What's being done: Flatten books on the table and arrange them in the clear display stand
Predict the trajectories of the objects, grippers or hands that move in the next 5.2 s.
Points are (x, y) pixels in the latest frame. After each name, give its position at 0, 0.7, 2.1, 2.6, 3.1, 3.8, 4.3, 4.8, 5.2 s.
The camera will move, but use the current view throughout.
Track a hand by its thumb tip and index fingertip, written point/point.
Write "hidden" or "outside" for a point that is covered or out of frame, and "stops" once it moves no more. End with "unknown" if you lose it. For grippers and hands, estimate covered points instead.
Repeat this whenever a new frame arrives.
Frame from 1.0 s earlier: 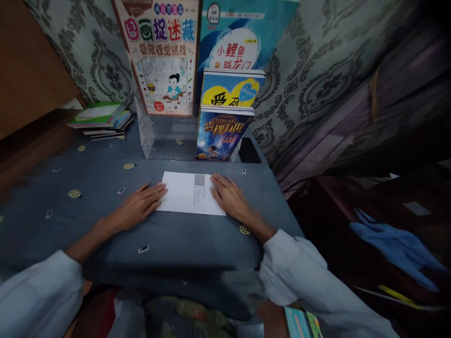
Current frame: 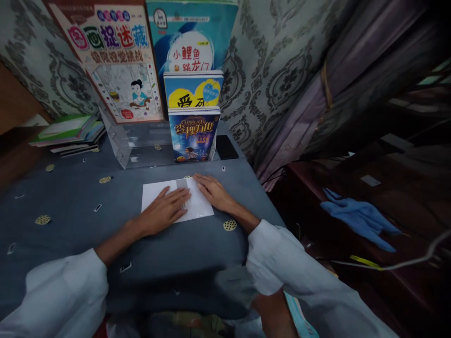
white booklet with gray stripe: (177, 199) (177, 203) (172, 200) (175, 204) (171, 200) (153, 186) (124, 162) (97, 41) (109, 55)
left hand: (186, 213)/(193, 198) (180, 200)/(185, 186) (175, 208)/(173, 196) unknown
right hand: (197, 185)/(189, 178) (200, 242)/(196, 216) (191, 231)/(180, 220) (189, 232)/(179, 222) (193, 224)/(181, 211) (176, 181)/(180, 177) (138, 170)/(142, 167) (132, 57)/(125, 55) (141, 63)/(134, 64)

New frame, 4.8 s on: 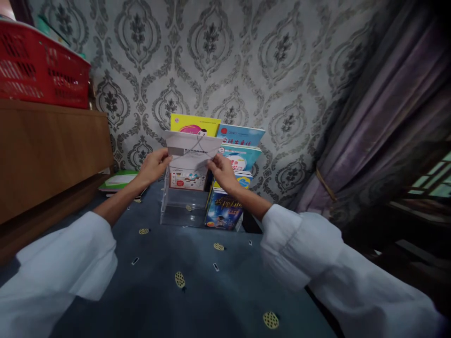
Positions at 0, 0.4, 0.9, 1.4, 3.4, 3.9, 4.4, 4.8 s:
white booklet with gray stripe: (192, 153) (190, 155) (193, 166) (192, 169) stops
left hand: (171, 158)/(170, 162) (172, 161)/(173, 163) (173, 166)/(175, 167) (171, 171)/(171, 169) (175, 164)/(172, 163) (176, 165)/(173, 160) (176, 169)/(174, 163) (144, 191)/(143, 181)
right hand: (205, 162)/(201, 158) (206, 162)/(201, 161) (214, 160)/(208, 150) (212, 172)/(211, 155) (197, 216)/(188, 205) (197, 221)/(187, 210) (192, 232)/(183, 222) (188, 246)/(180, 238)

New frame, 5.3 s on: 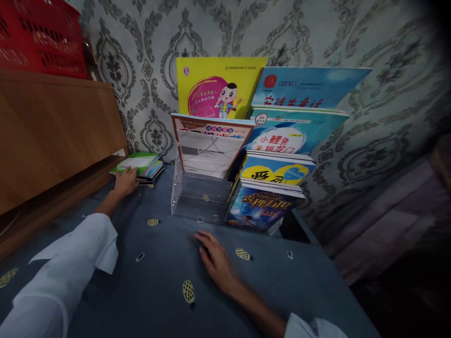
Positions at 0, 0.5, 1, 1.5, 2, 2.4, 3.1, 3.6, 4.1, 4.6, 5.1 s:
green children's picture book: (136, 164) (135, 166) (132, 169) (128, 187) (132, 248) (138, 242) (205, 295) (202, 286) (199, 284) (204, 289) (214, 298)
left hand: (137, 180)/(139, 168) (134, 177)/(137, 179) (131, 181)/(141, 172) (123, 208)/(137, 197) (159, 258)/(160, 251) (139, 227)/(136, 212) (169, 282)/(166, 268) (164, 255)/(177, 239) (158, 258)/(173, 236) (162, 256)/(174, 240) (220, 272)/(222, 249)
right hand: (201, 248)/(192, 236) (201, 249)/(192, 237) (200, 249)/(190, 242) (199, 249)/(189, 245) (200, 250)/(188, 246) (199, 251)/(189, 247) (216, 272)/(206, 260) (172, 279)/(162, 263) (178, 266)/(176, 244) (237, 271)/(228, 249) (246, 260)/(234, 241)

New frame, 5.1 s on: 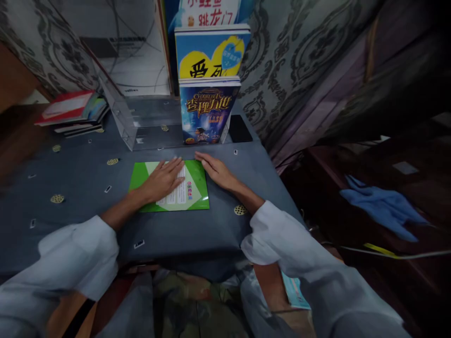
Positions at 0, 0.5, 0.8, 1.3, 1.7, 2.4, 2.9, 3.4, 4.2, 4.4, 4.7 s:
green children's picture book: (169, 185) (172, 195) (172, 196) (172, 197) (173, 199) (171, 195) (170, 194) (171, 196) (170, 196) (172, 195) (170, 208)
left hand: (183, 177)/(184, 163) (183, 209)/(192, 193) (163, 182)/(169, 173) (153, 181)/(158, 172) (154, 179)/(159, 169) (176, 176)/(179, 163) (199, 238)/(213, 216) (198, 234)/(211, 218) (171, 196)/(176, 187) (156, 186)/(158, 171) (154, 202)/(157, 183)
right hand: (201, 161)/(192, 152) (208, 195)/(199, 185) (205, 223)/(194, 214) (128, 179)/(128, 166) (166, 167)/(162, 157) (180, 157)/(172, 152) (179, 165)/(172, 159) (147, 185)/(138, 175) (181, 194)/(178, 176) (181, 198)/(180, 178) (184, 223)/(177, 199)

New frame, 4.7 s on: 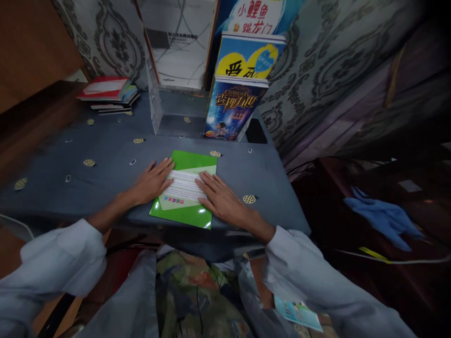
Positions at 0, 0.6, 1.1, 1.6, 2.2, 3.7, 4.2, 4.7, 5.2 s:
green children's picture book: (186, 188) (186, 225) (198, 155) (193, 170) (194, 171) (195, 170) (196, 166) (194, 170) (186, 173)
left hand: (173, 180)/(176, 165) (163, 209)/(173, 195) (170, 165)/(172, 166) (172, 167)/(172, 161) (178, 150)/(181, 134) (209, 180)/(217, 165) (206, 203)/(221, 203) (193, 167)/(191, 150) (185, 165)/(185, 153)
right hand: (198, 201)/(194, 180) (213, 237)/(196, 230) (221, 172)/(214, 167) (209, 172)/(217, 178) (186, 157)/(183, 154) (210, 145)/(205, 140) (207, 150)/(203, 144) (208, 155)/(203, 146) (211, 154)/(205, 148)

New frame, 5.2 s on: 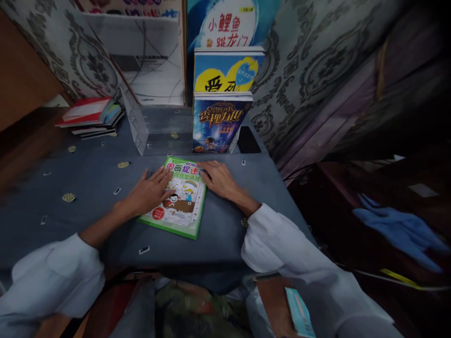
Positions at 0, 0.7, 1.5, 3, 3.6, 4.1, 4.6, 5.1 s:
green children's picture book: (176, 196) (158, 190) (158, 189) (167, 188) (168, 191) (169, 197) (167, 175) (165, 170)
left hand: (173, 189)/(173, 173) (193, 199)/(191, 184) (192, 196)/(191, 187) (177, 222)/(182, 208) (160, 186)/(156, 172) (152, 163)/(158, 168) (130, 140)/(148, 136) (154, 184)/(162, 148)
right hand: (200, 173)/(195, 167) (202, 177)/(192, 173) (201, 178)/(195, 176) (189, 184)/(183, 175) (181, 213)/(181, 185) (180, 201)/(182, 181) (179, 165)/(187, 141) (179, 186)/(190, 154)

